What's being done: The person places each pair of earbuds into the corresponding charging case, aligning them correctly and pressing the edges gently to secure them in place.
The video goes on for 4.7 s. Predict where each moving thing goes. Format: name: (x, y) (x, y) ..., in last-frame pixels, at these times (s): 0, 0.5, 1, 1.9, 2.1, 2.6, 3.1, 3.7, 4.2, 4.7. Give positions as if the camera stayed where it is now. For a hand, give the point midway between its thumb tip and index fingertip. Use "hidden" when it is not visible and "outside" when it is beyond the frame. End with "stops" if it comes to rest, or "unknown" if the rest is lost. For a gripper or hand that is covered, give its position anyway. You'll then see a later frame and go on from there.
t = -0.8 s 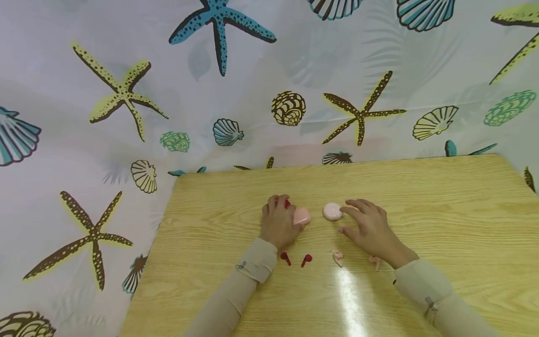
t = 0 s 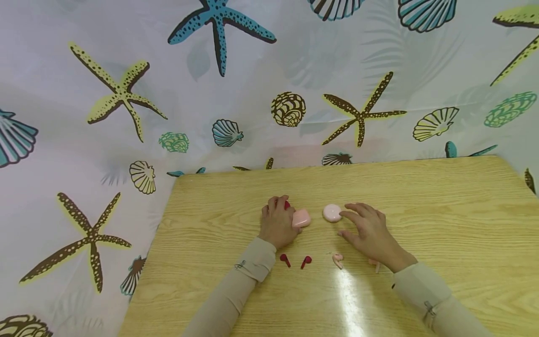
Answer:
pink rectangular charging case: (301, 218) (307, 218) (317, 222) stops
left hand: (297, 218) (305, 217) (312, 218) (315, 218) (312, 219) (317, 220) stops
right hand: (337, 221) (335, 217) (322, 216) (322, 221) (322, 219) (322, 220) (321, 219) (324, 216) stops

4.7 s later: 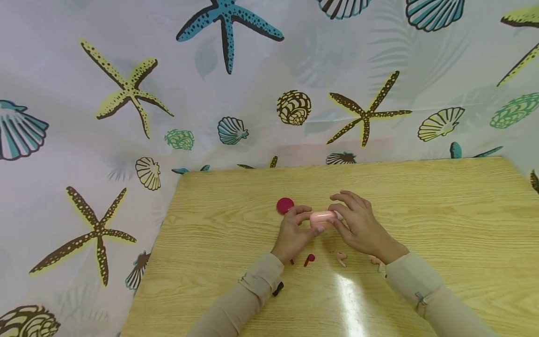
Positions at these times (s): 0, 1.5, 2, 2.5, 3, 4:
pink earbud: (341, 257) (341, 257) (341, 257) (341, 257) (339, 255) (346, 216)
right hand: (329, 214) (344, 215) (338, 245) (336, 250) (336, 250) (345, 215)

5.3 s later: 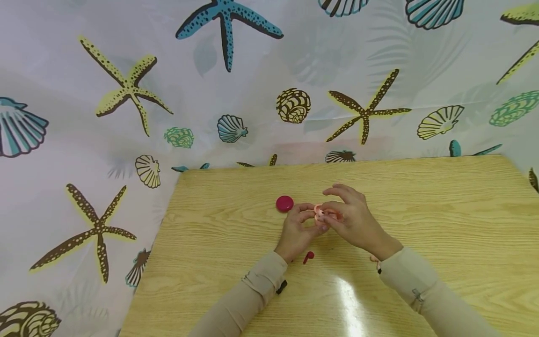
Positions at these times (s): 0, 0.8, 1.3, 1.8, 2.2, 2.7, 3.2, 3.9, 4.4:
pink earbud: (374, 259) (374, 259) (374, 259) (374, 259) (374, 259) (374, 259) (376, 259) (374, 243) (366, 211)
right hand: (319, 214) (321, 213) (341, 199) (351, 204) (358, 217) (364, 238) (371, 253) (370, 240) (363, 211)

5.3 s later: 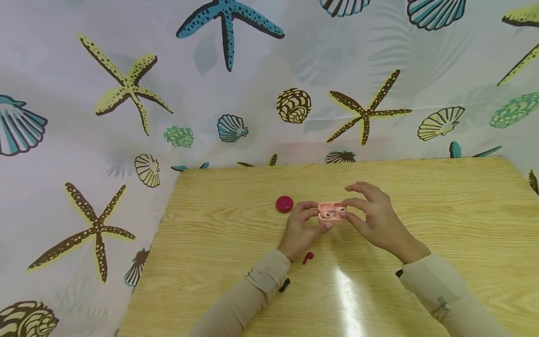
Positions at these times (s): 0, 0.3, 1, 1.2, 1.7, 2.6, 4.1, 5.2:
pink rectangular charging case: (332, 213) (332, 213) (331, 214) (331, 214) (332, 215) (332, 215) (330, 215) (352, 219)
left hand: (328, 218) (328, 218) (328, 218) (328, 218) (328, 218) (329, 217) (328, 216) (301, 213)
right hand: (340, 209) (339, 210) (338, 213) (338, 214) (332, 213) (331, 213) (328, 215) (350, 217)

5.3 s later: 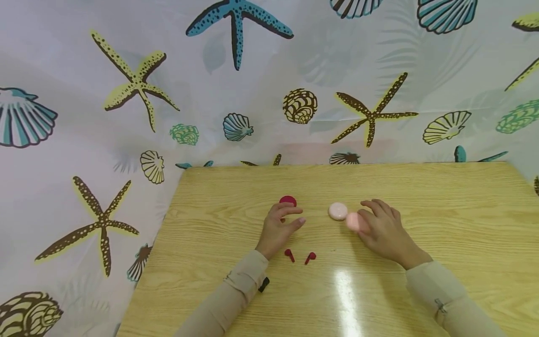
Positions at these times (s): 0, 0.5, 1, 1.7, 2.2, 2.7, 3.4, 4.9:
red round charging case: (288, 201) (288, 201) (288, 201) (288, 201) (288, 201) (288, 204) (289, 203) (304, 212)
left hand: (303, 213) (301, 213) (301, 214) (296, 199) (289, 198) (289, 201) (289, 203) (303, 213)
right hand: (355, 220) (357, 226) (357, 225) (355, 224) (355, 229) (355, 231) (355, 231) (348, 225)

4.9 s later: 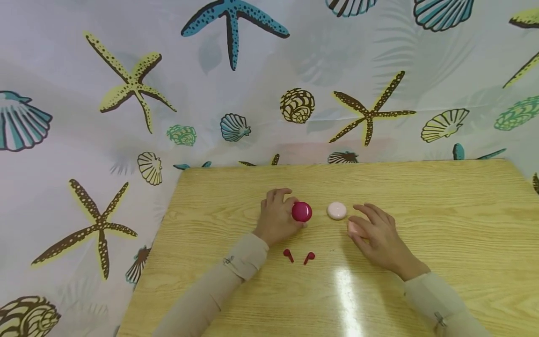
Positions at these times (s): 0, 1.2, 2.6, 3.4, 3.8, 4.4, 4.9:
red round charging case: (302, 212) (317, 221) (319, 227) (318, 224) (318, 223) (313, 218) (312, 216)
left hand: (302, 213) (317, 220) (317, 228) (315, 227) (315, 227) (311, 225) (310, 222)
right hand: (346, 224) (321, 221) (320, 226) (319, 219) (318, 216) (328, 206) (317, 242)

